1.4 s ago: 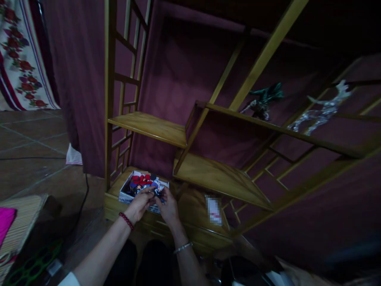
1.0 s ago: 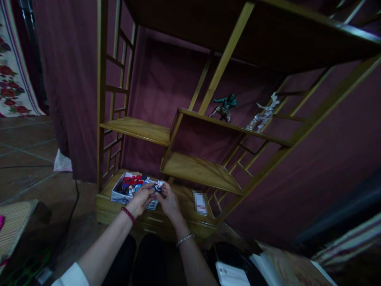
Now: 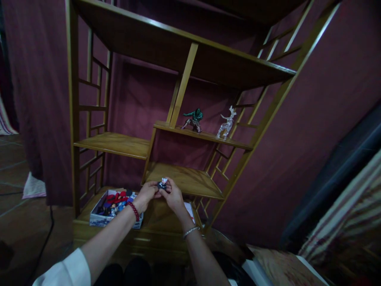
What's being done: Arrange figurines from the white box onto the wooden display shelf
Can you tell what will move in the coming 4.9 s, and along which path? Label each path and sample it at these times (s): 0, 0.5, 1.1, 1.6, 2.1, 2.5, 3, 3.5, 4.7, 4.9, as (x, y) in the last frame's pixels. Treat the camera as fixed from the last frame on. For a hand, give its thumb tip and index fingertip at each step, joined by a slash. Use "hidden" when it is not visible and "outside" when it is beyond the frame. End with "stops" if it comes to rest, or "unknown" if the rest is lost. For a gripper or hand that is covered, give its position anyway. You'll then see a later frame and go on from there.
small white figurine on a round black base: (163, 184) (167, 180) (167, 174) (167, 170) (165, 168) (163, 167) (163, 168) stops
left hand: (160, 190)/(162, 185) (164, 185)/(166, 181) (162, 185)/(167, 177) (162, 180)/(167, 173) (159, 175)/(163, 170) (159, 176)/(162, 170) (159, 176)/(162, 170) (159, 177)/(162, 171) (153, 197)/(160, 185) (150, 203)/(157, 188)
right hand: (161, 191)/(164, 178) (165, 186)/(169, 173) (166, 180)/(170, 169) (165, 175)/(170, 164) (163, 173)/(168, 162) (162, 172)/(167, 161) (162, 172)/(166, 163) (162, 172)/(165, 164) (159, 182)/(158, 180) (156, 188)/(155, 185)

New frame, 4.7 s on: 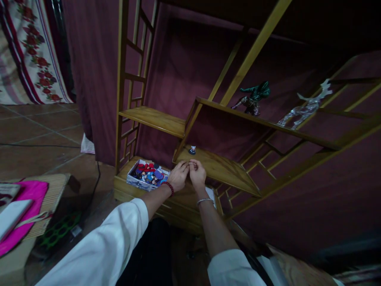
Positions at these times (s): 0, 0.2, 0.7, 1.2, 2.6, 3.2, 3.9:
left hand: (185, 177)/(193, 167) (182, 181)/(190, 169) (170, 182)/(175, 176) (149, 183)/(153, 180) (144, 176)/(148, 174) stops
right hand: (192, 164)/(190, 161) (189, 169)/(188, 166) (175, 176)/(172, 172) (159, 180)/(156, 178) stops

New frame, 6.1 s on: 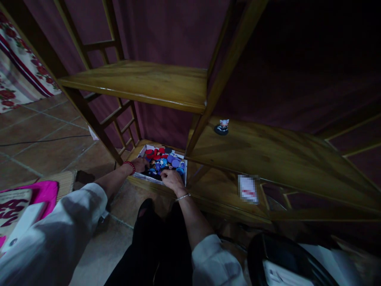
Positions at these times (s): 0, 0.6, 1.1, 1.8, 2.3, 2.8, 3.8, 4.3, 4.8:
small white and purple figurine: hidden hidden hidden hidden hidden (150, 162) (153, 201) (155, 237) (148, 261)
left hand: (144, 170)/(149, 169) (149, 174)/(151, 174) (151, 169)/(154, 169) (153, 167)/(156, 167) (154, 167)/(156, 167) (153, 163)/(156, 162) (153, 208)/(156, 205) (148, 249)/(151, 238) (143, 271)/(144, 263)
right hand: (164, 176)/(160, 176) (165, 176)/(161, 177) (165, 174)/(162, 174) (164, 173)/(162, 174) (162, 172)/(162, 174) (165, 172)/(162, 171) (154, 208)/(153, 191) (152, 238)/(152, 223) (145, 260)/(147, 248)

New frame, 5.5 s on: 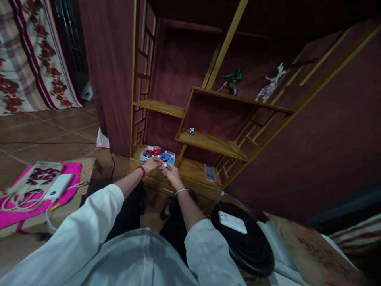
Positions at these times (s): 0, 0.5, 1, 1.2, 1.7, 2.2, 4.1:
small white and purple figurine: (165, 165) (166, 164) (167, 162) (168, 159) (168, 155) hidden (167, 158)
left hand: (162, 164)/(163, 163) (165, 167)/(165, 165) (165, 164)/(165, 162) (163, 162)/(164, 161) (158, 161)/(160, 161) (155, 165)/(159, 161) (156, 155)/(156, 152)

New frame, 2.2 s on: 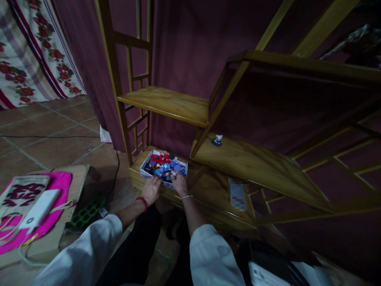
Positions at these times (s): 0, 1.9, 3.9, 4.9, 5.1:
left hand: (157, 188)/(163, 180) (161, 167)/(162, 161) (159, 159)/(161, 161) stops

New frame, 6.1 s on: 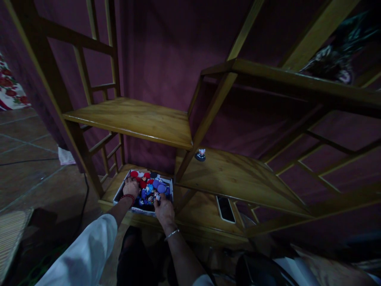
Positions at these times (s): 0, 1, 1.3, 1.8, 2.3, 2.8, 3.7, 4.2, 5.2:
small white and purple figurine: (158, 197) (158, 197) (158, 198) (157, 197) (161, 198) (162, 206) (163, 218) (163, 220) (155, 226)
round black figurine base: hidden hidden hidden hidden (141, 198) (145, 210) (154, 232) (152, 233) (146, 236)
left hand: (138, 184)/(135, 181) (144, 185)/(138, 182) (144, 188)/(140, 187) (150, 198)/(150, 201) (142, 195)/(147, 190) (144, 207)/(149, 202) (152, 230)/(153, 223) (148, 233)/(149, 226) (141, 231)/(143, 232)
right hand: (157, 200)/(159, 196) (157, 200)/(159, 196) (157, 201)/(159, 197) (157, 201)/(158, 198) (161, 202)/(160, 197) (158, 209)/(160, 203) (161, 225)/(161, 215) (159, 226)/(159, 213) (153, 232)/(151, 216)

